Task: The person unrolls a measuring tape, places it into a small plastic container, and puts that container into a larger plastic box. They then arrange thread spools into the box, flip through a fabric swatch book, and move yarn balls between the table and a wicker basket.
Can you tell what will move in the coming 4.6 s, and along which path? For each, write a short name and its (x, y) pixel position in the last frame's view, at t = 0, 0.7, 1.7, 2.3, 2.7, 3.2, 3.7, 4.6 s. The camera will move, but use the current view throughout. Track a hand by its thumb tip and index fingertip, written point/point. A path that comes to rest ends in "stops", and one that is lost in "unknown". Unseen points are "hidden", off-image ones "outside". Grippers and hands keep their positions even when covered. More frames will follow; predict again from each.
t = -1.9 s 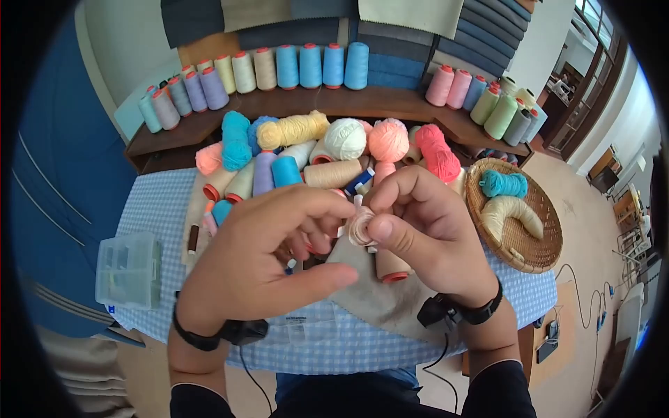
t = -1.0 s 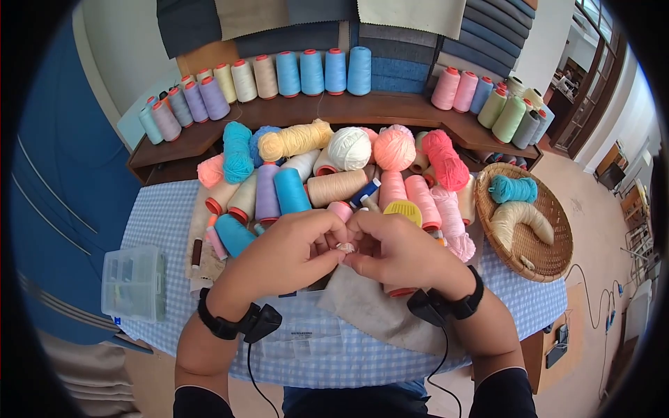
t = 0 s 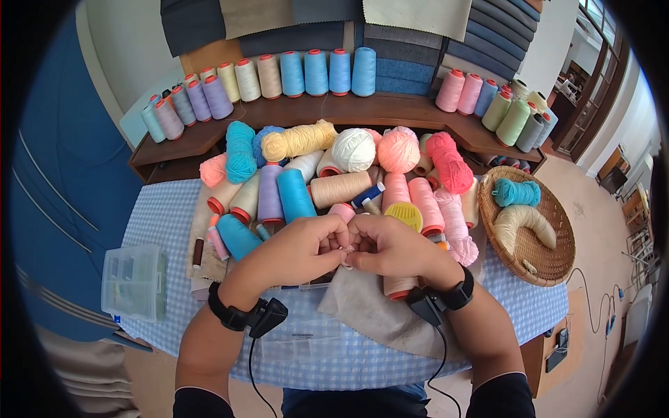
white soft measuring tape: (346, 252) (329, 251) (320, 255) (325, 252) (323, 254) (318, 257) stops
left hand: (342, 258)/(340, 249) (332, 272)/(329, 231) (309, 262)/(312, 249) (317, 279)/(313, 271) (317, 272)/(312, 253) stops
right hand: (346, 261)/(352, 250) (328, 257)/(327, 243) (330, 273)/(319, 248) (333, 249)/(326, 235) (325, 258)/(323, 241) (324, 271)/(318, 246) (326, 272)/(321, 250) (325, 271)/(320, 255)

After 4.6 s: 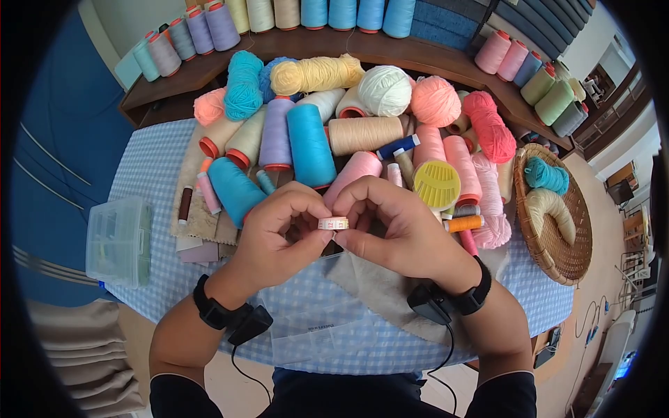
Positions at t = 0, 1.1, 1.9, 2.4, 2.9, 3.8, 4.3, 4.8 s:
white soft measuring tape: (333, 224) (337, 216) (291, 191) (300, 195) (307, 204) (377, 209) (377, 205) (382, 192)
left hand: (328, 233)/(327, 217) (319, 232)/(319, 191) (288, 196)/(298, 174) (302, 199)/(300, 183) (308, 204)/(311, 196) stops
right hand: (343, 238)/(339, 217) (347, 232)/(348, 219) (440, 136)/(425, 122) (475, 124)/(461, 101) (478, 120)/(469, 99) (454, 123)/(437, 106) (463, 121)/(456, 115) (473, 116)/(464, 112)

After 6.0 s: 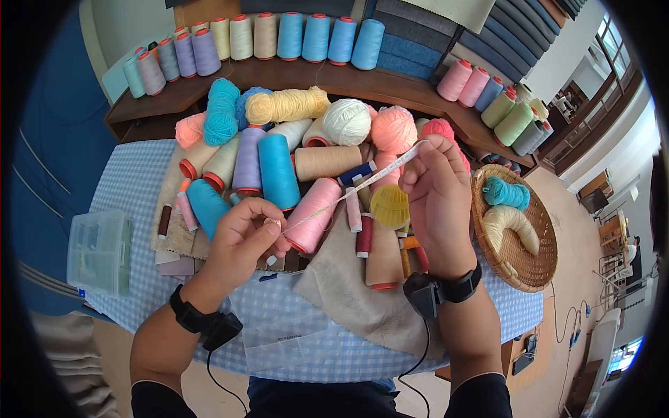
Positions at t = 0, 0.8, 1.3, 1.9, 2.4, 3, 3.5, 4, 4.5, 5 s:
white soft measuring tape: (353, 190) (353, 190) (353, 190) (353, 191) (353, 191) (353, 192) (282, 228) (289, 242) (284, 238) (278, 235)

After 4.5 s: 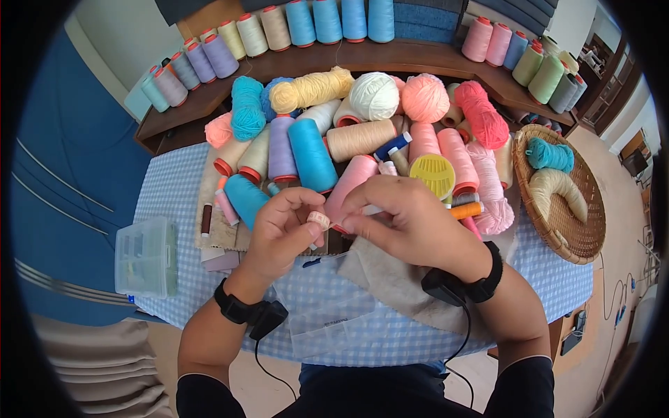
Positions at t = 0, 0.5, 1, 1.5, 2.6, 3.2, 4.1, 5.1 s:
white soft measuring tape: (319, 220) (312, 218) (322, 226) (324, 228) (408, 184) (374, 189) (377, 201) (380, 207)
left hand: (317, 227)/(321, 201) (311, 221)/(321, 199) (322, 235)/(308, 218) (324, 242)/(319, 223) (364, 203)/(394, 164) (353, 186)/(353, 166) (366, 210)/(380, 183) (366, 213)/(385, 184)
right hand: (353, 228)/(349, 214) (392, 170)/(395, 161) (368, 221)/(364, 173) (343, 258)/(334, 208) (375, 205)/(364, 179) (380, 212)/(384, 177) (378, 216)/(384, 204) (386, 221)/(378, 221)

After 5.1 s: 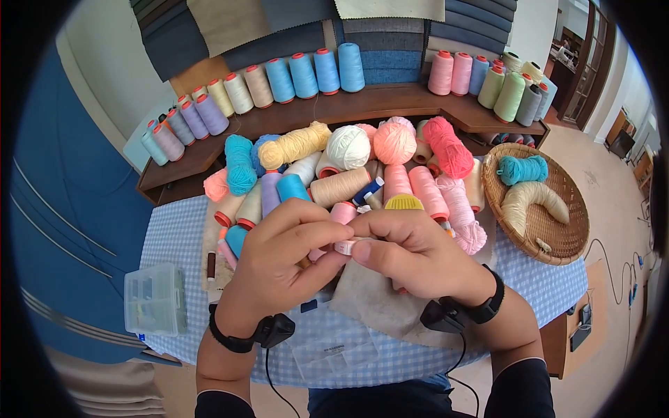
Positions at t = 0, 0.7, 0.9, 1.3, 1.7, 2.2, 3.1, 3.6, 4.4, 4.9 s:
white soft measuring tape: (345, 248) (334, 244) (349, 242) (336, 243) (339, 249) (335, 256) (341, 264) (337, 268) (337, 250) (346, 247)
left hand: (338, 253)/(347, 231) (331, 254)/(335, 236) (336, 253)/(338, 236) (328, 252)/(332, 232) (331, 258)/(333, 241) (335, 266)/(338, 246) (334, 277)/(332, 252) (342, 273)/(340, 249) (340, 262)/(336, 237) (342, 255)/(345, 237)
right hand: (347, 258)/(345, 258) (344, 254)/(346, 262) (342, 256)/(350, 255) (352, 246)/(351, 258) (352, 253)/(354, 263) (345, 262)/(345, 270) (358, 270)/(348, 274) (354, 273)/(351, 281) (352, 251)/(349, 264) (341, 256)/(355, 259)

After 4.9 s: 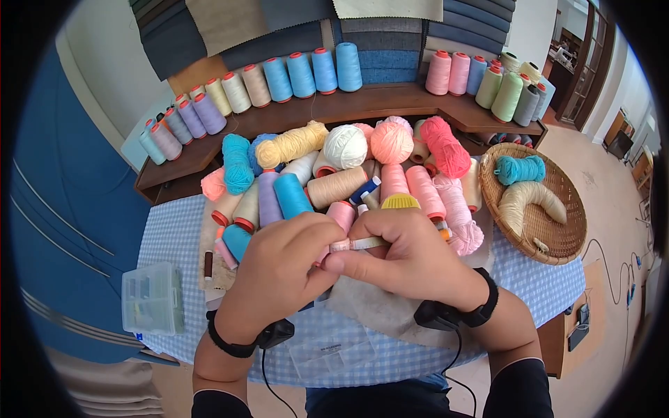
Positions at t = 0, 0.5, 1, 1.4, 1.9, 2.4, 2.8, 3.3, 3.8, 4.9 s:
white soft measuring tape: (342, 246) (335, 252) (340, 258) (352, 246) (334, 257) (333, 252) (337, 246) (334, 249) (317, 255) (315, 269)
left hand: (338, 254)/(341, 236) (334, 261)/(332, 237) (340, 271)/(338, 245) (333, 257)/(334, 241) (335, 270)/(329, 247) (326, 259)/(328, 241) (333, 255)/(341, 234) (331, 258)/(332, 230) (321, 263)/(318, 248) (312, 279)/(311, 263)
right hand: (338, 255)/(351, 258) (349, 252)/(348, 264) (354, 255)/(348, 264) (341, 257)/(350, 259) (352, 255)/(345, 264) (348, 256)/(352, 261) (348, 250)/(354, 259) (344, 254)/(329, 258) (326, 258)/(334, 258) (324, 279)/(321, 271)

